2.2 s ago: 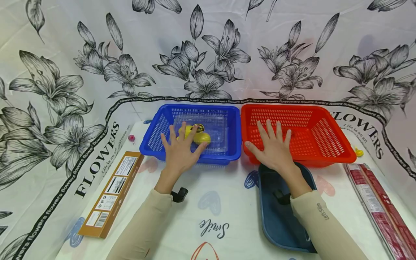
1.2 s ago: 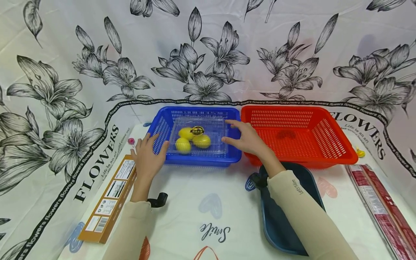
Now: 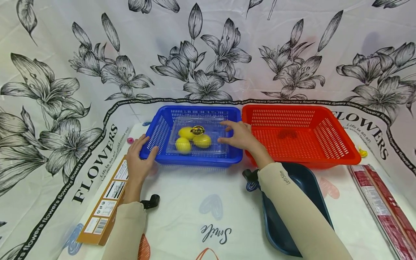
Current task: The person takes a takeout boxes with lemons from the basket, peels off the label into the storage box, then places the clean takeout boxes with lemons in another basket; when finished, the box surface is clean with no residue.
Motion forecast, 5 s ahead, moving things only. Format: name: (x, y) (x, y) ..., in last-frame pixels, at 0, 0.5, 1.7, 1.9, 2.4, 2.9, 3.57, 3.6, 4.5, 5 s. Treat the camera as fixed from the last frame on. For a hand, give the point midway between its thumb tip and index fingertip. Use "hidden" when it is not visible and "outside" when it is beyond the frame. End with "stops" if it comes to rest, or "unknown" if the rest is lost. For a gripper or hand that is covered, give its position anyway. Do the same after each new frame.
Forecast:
clear plastic takeout box with lemons: (198, 136) (198, 136) (193, 135) (192, 135) (190, 135) (189, 135) (188, 137) (188, 137) (192, 134) (195, 132)
round black and gold label sticker: (197, 130) (197, 130) (197, 130) (197, 130) (197, 130) (197, 130) (197, 130) (197, 130) (188, 129) (190, 128)
right hand: (215, 132) (214, 128) (206, 124) (206, 125) (205, 127) (202, 128) (202, 127) (202, 127) (205, 123) (210, 120)

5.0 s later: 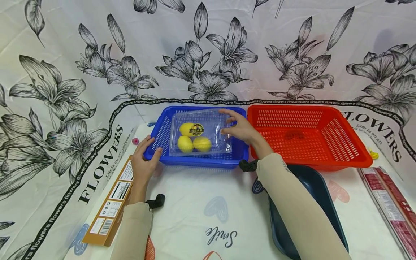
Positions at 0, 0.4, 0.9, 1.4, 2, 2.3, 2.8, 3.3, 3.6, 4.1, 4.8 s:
clear plastic takeout box with lemons: (200, 133) (204, 128) (215, 128) (227, 137) (231, 161) (227, 177) (225, 194) (221, 199) stops
round black and gold label sticker: (196, 130) (201, 124) (214, 123) (228, 134) (230, 160) (225, 177) (221, 194) (217, 195) stops
right hand: (215, 121) (222, 117) (240, 116) (258, 127) (263, 152) (258, 169) (249, 185) (245, 190) (244, 192) (243, 191) (248, 187)

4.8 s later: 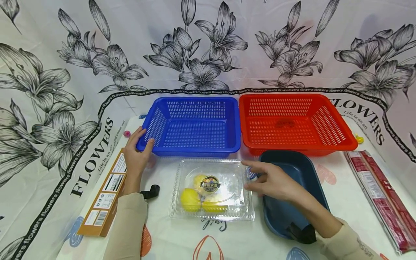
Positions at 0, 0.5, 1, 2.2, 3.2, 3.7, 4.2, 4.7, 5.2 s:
round black and gold label sticker: (210, 184) (210, 184) (210, 184) (209, 184) (222, 176) (264, 166) (273, 171) (273, 175) (271, 176)
left hand: (143, 134) (150, 129) (195, 166) (193, 178) stops
right hand: (239, 175) (239, 163) (225, 162) (203, 187) (218, 173) (262, 162) (269, 168) (270, 172) (272, 170)

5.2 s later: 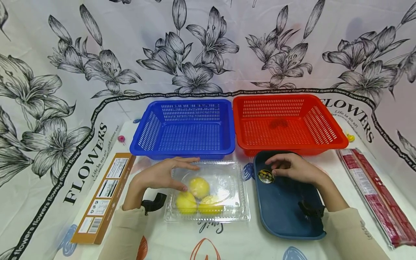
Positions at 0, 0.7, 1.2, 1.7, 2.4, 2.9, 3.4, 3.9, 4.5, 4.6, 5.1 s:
clear plastic takeout box with lemons: (207, 192) (207, 192) (207, 192) (207, 192) (208, 193) (206, 195) (217, 174) (247, 135) (270, 116) (274, 115) (286, 113)
left hand: (189, 181) (188, 181) (181, 180) (176, 176) (177, 176) (173, 175) (179, 153) (211, 119) (239, 102) (242, 100) (259, 98)
right hand: (266, 170) (309, 137) (328, 130) stops

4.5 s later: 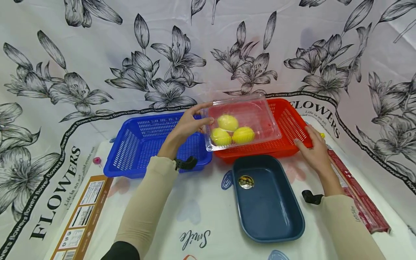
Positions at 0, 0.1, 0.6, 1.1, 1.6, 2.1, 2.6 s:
clear plastic takeout box with lemons: (240, 123) (244, 121) (256, 118) (261, 120) (261, 124) stops
left hand: (209, 112) (213, 109) (229, 106) (235, 108) (237, 112) stops

